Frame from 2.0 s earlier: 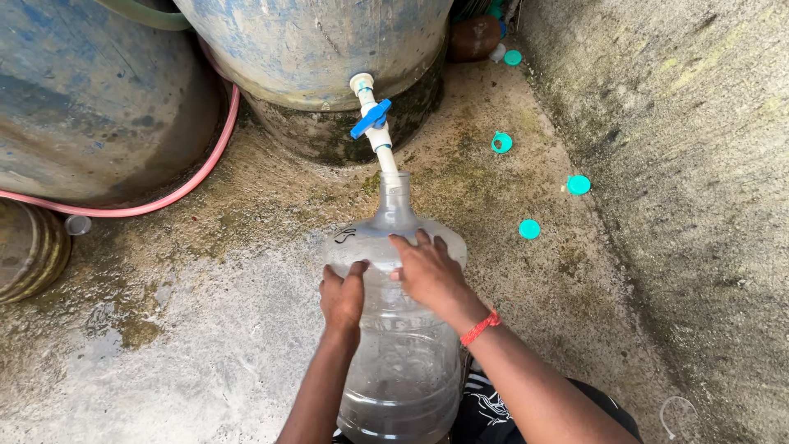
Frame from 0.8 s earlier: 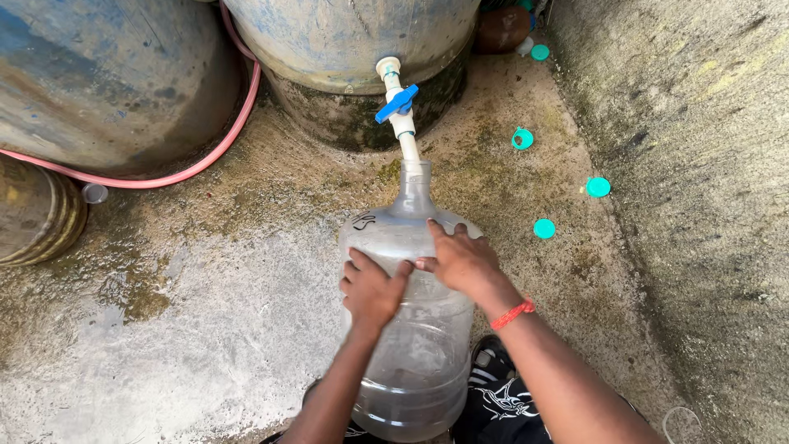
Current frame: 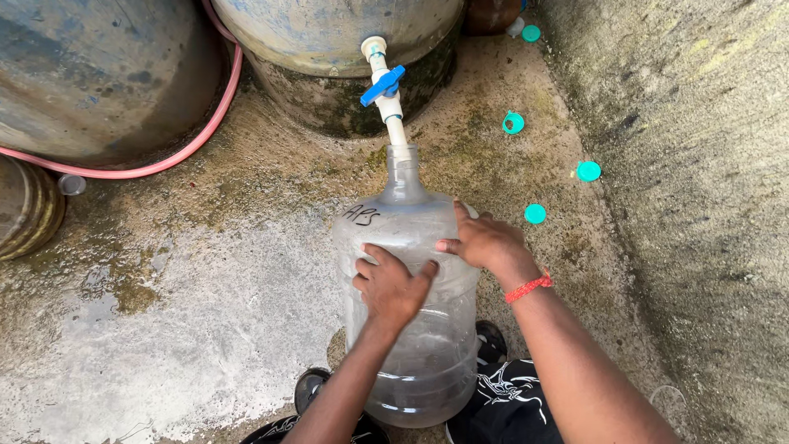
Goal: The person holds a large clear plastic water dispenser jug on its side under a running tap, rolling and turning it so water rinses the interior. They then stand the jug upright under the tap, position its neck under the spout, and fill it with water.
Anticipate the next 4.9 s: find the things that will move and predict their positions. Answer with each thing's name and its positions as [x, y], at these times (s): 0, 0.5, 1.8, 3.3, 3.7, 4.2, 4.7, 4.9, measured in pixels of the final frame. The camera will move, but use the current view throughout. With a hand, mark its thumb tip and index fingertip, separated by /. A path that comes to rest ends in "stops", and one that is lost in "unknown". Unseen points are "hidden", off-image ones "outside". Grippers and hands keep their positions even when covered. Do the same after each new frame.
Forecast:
large clear plastic water jug: [408, 300] [409, 301] [397, 301] [423, 284] [398, 293] [388, 296] [403, 295] [416, 290]
left hand: [433, 268]/[360, 249] [431, 262]/[364, 250] [386, 236]/[342, 213] [347, 225]/[323, 233] [329, 215]/[297, 233] [334, 218]/[330, 221] [332, 215]/[344, 219] [332, 218]/[359, 217]
right hand: [435, 246]/[461, 199] [438, 251]/[459, 199] [407, 254]/[431, 198] [475, 180]/[464, 196] [437, 198]/[465, 212] [433, 200]/[446, 206] [417, 205]/[439, 199] [419, 203]/[457, 193]

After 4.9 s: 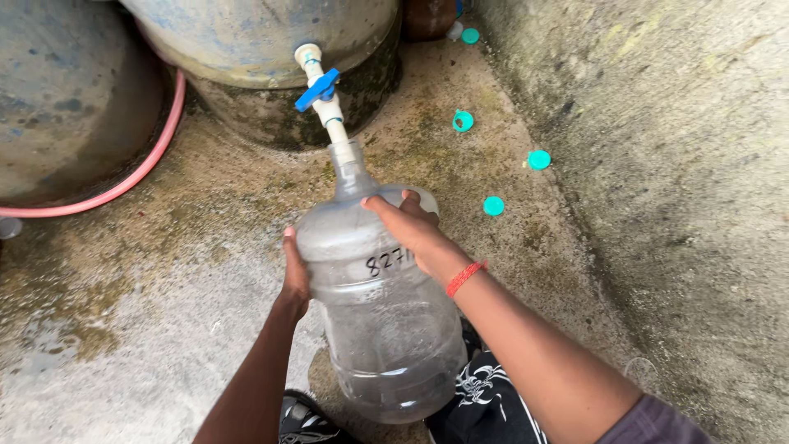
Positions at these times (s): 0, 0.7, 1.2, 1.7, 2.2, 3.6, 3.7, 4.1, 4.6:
large clear plastic water jug: [378, 292] [377, 294] [352, 305] [372, 299] [372, 302] [379, 298] [382, 299] [370, 300] [359, 301]
left hand: [285, 230]/[317, 226] [320, 236]/[305, 212] [269, 237]/[270, 261] [277, 233]/[311, 236] [286, 213]/[294, 214] [300, 218]/[290, 222] [305, 220]/[285, 226] [276, 244]/[280, 258] [269, 230]/[281, 253]
right hand: [367, 202]/[408, 191] [341, 267]/[348, 208] [376, 200]/[403, 192] [372, 200]/[410, 190] [321, 253]/[350, 210] [330, 197]/[354, 184] [356, 187]/[375, 182] [408, 182]/[418, 193] [403, 194]/[419, 203]

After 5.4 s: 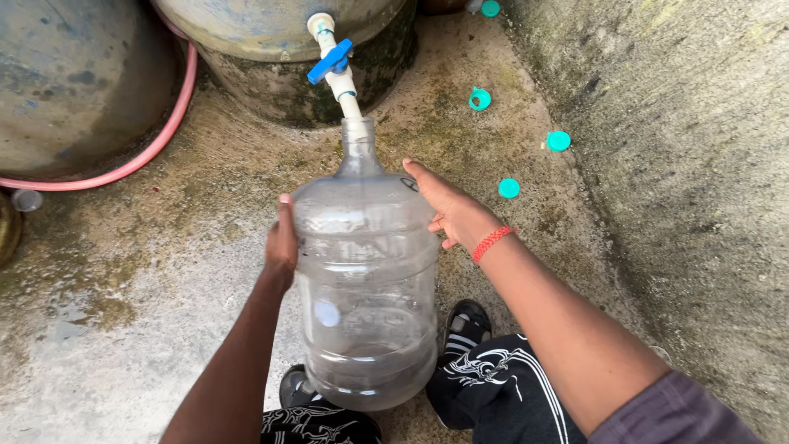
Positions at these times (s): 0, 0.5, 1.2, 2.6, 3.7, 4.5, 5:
large clear plastic water jug: [366, 280] [369, 281] [390, 270] [359, 280] [388, 272] [366, 280] [360, 280]
left hand: [280, 198]/[293, 221] [282, 207]/[303, 225] [298, 231]/[306, 253] [269, 214]/[286, 227] [292, 221]/[306, 246] [281, 214]/[302, 225] [272, 213]/[301, 216]
right hand: [406, 161]/[421, 179] [413, 164]/[412, 186] [432, 159]/[445, 172] [423, 168]/[432, 192] [437, 157]/[439, 170] [430, 168]/[426, 188] [429, 154]/[426, 191]

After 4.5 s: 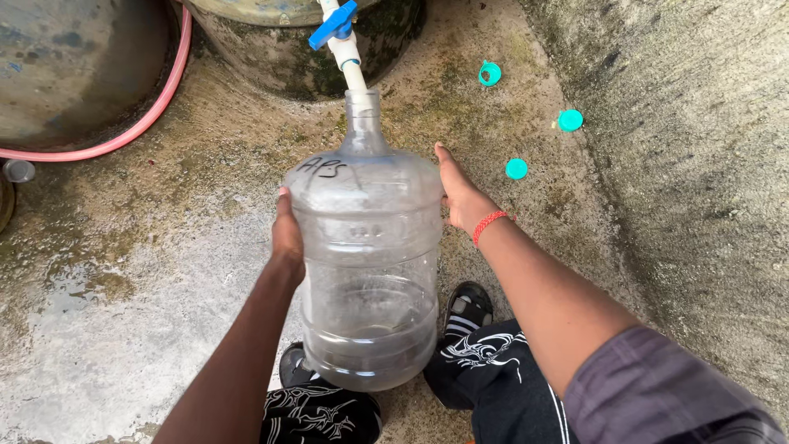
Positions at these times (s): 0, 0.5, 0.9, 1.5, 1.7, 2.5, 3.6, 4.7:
large clear plastic water jug: [367, 259] [362, 259] [386, 253] [378, 258] [381, 259] [367, 261] [370, 273] [377, 280]
left hand: [281, 189]/[302, 201] [271, 187]/[302, 192] [289, 183]/[295, 200] [301, 165]/[288, 165] [340, 169]/[309, 161] [378, 211]/[357, 163] [338, 189]/[300, 173] [343, 159]/[293, 139]
right hand: [437, 144]/[432, 165] [437, 129]/[431, 169] [441, 126]/[453, 140] [346, 213]/[351, 156] [362, 221]/[367, 152] [375, 238]/[366, 154] [384, 240]/[370, 167] [357, 132]/[367, 144]

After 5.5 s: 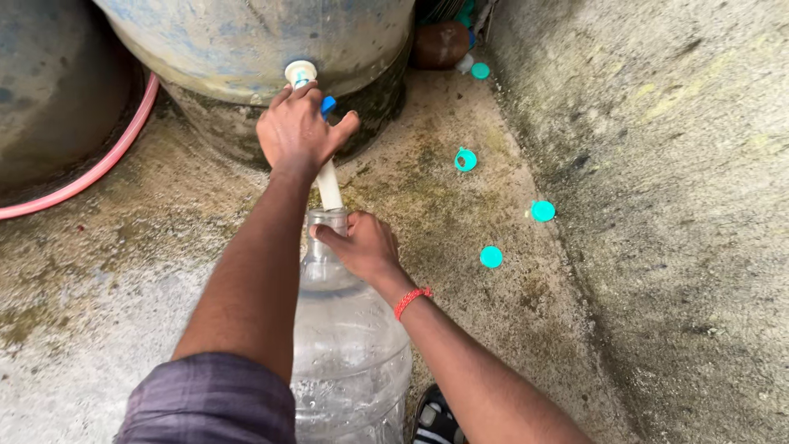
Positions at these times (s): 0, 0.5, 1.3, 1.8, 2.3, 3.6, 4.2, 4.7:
large clear plastic water jug: [339, 364] [332, 355] [324, 374] [330, 382] [342, 396] [320, 396] [312, 372] [235, 347]
blue tap handle: [316, 113] [318, 116] [314, 112] [298, 109] stops
left hand: [352, 114]/[317, 96] [353, 123]/[324, 94] [364, 139]/[288, 66] [315, 288]/[281, 266] [358, 393]/[313, 340] outside/[278, 387] [306, 385]/[263, 325] [140, 299]/[117, 264]
right hand: [312, 234]/[337, 239] [314, 233]/[338, 230] [331, 232]/[346, 229] [308, 274]/[353, 219] [336, 290]/[379, 267] [323, 414]/[347, 330] [322, 374]/[361, 289] [175, 340]/[222, 257]

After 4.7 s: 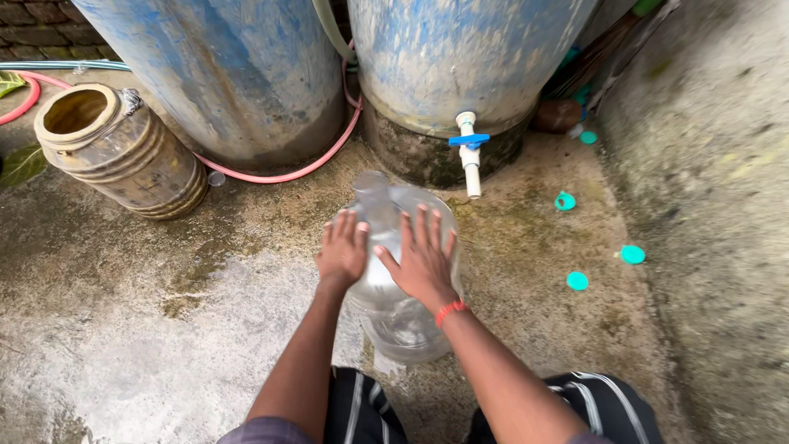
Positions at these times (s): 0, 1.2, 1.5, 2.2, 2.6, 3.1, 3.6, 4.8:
large clear plastic water jug: [402, 269] [473, 281] [417, 272] [462, 274] [401, 270] [455, 262] [398, 261] [400, 262]
left hand: [366, 225]/[351, 208] [533, 265]/[518, 232] [398, 260]/[378, 236] [490, 259]/[473, 227] [377, 263]/[356, 241] [466, 246]/[448, 215] [372, 252]/[351, 233] [379, 262]/[353, 243]
right hand: [379, 250]/[409, 214] [535, 271]/[566, 245] [403, 266]/[433, 219] [499, 260]/[529, 239] [382, 262]/[417, 226] [480, 246]/[507, 223] [377, 248]/[407, 214] [386, 270]/[408, 218]

